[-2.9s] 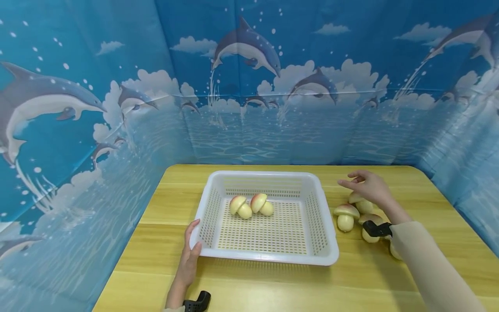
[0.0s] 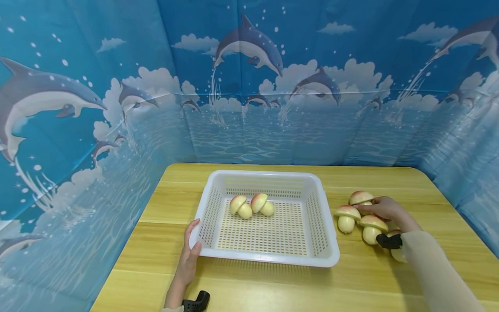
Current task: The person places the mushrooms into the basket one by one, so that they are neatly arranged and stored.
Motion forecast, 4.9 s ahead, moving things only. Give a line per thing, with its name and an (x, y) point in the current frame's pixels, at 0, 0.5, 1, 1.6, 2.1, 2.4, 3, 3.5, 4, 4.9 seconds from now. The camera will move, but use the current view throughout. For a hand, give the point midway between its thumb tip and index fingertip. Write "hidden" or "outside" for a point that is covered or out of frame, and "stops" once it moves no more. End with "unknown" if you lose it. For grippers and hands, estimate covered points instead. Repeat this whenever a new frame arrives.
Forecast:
cream toy mushroom with pink cap: (363, 202) (363, 202) (363, 202) (364, 202) (364, 201) (362, 197) (357, 189) (349, 182) (341, 177) (315, 174)
right hand: (371, 208) (374, 209) (374, 210) (375, 210) (374, 208) (373, 204) (368, 198) (360, 192) (351, 188) (323, 185)

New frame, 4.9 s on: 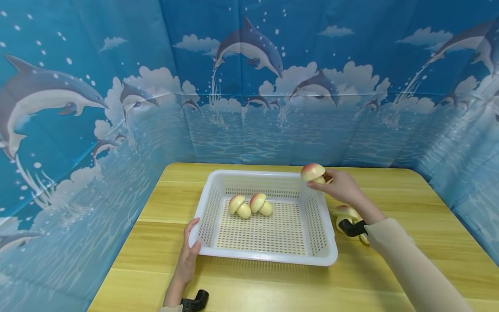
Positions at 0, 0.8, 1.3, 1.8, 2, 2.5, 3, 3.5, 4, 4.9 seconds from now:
cream toy mushroom with pink cap: (314, 174) (288, 178) (276, 182) (266, 189) (262, 193) (253, 205) (248, 214) (247, 217) (247, 221) (250, 223)
right hand: (322, 184) (297, 189) (286, 193) (275, 198) (272, 203) (264, 214) (260, 222) (260, 224) (262, 225) (264, 228)

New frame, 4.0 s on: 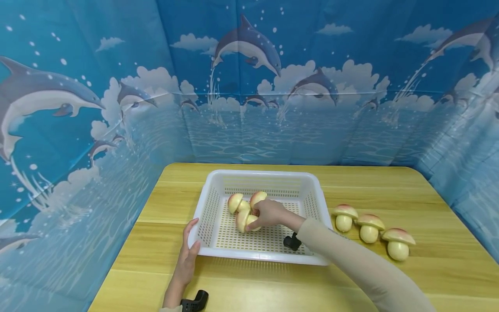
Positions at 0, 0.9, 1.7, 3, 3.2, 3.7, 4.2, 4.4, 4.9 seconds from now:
right hand: (261, 225) (263, 228) (273, 218) (336, 194) (342, 200) (353, 213) (354, 218) (353, 220) (351, 222)

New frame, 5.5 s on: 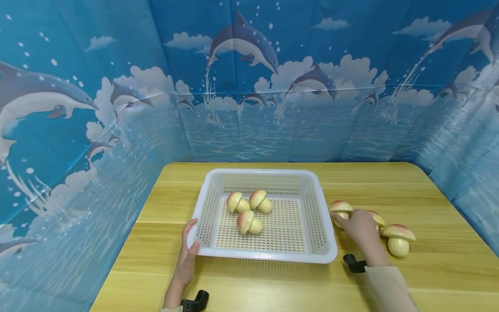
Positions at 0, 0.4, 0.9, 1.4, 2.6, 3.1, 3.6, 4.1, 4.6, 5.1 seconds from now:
cream toy mushroom with pink cap: (341, 213) (340, 212) (338, 213) (339, 215) (346, 207) (345, 192) (339, 184) (326, 179) (312, 179) (300, 176)
right hand: (347, 221) (346, 219) (345, 220) (344, 225) (353, 214) (353, 202) (346, 195) (332, 190) (319, 189) (310, 188)

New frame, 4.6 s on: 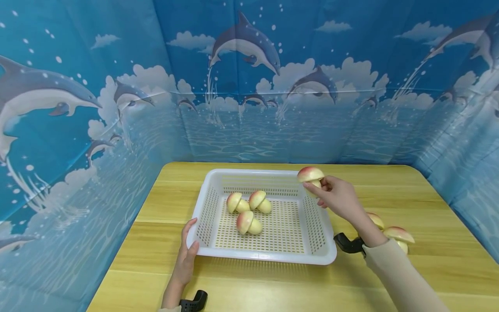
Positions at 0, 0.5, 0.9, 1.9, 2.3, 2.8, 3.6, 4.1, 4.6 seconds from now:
cream toy mushroom with pink cap: (312, 179) (300, 176) (291, 177) (260, 191) (246, 198) (232, 207) (223, 218) (222, 221) (223, 226)
right hand: (319, 189) (309, 188) (300, 189) (271, 200) (258, 207) (246, 215) (236, 225) (236, 227) (237, 230)

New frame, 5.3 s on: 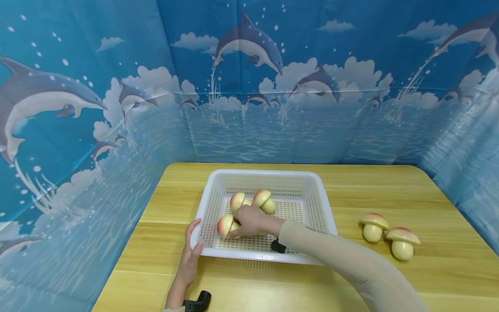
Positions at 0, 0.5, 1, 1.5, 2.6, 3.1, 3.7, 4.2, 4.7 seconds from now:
right hand: (242, 232) (244, 229) (258, 217) (298, 191) (375, 205) (388, 222) (383, 238) stops

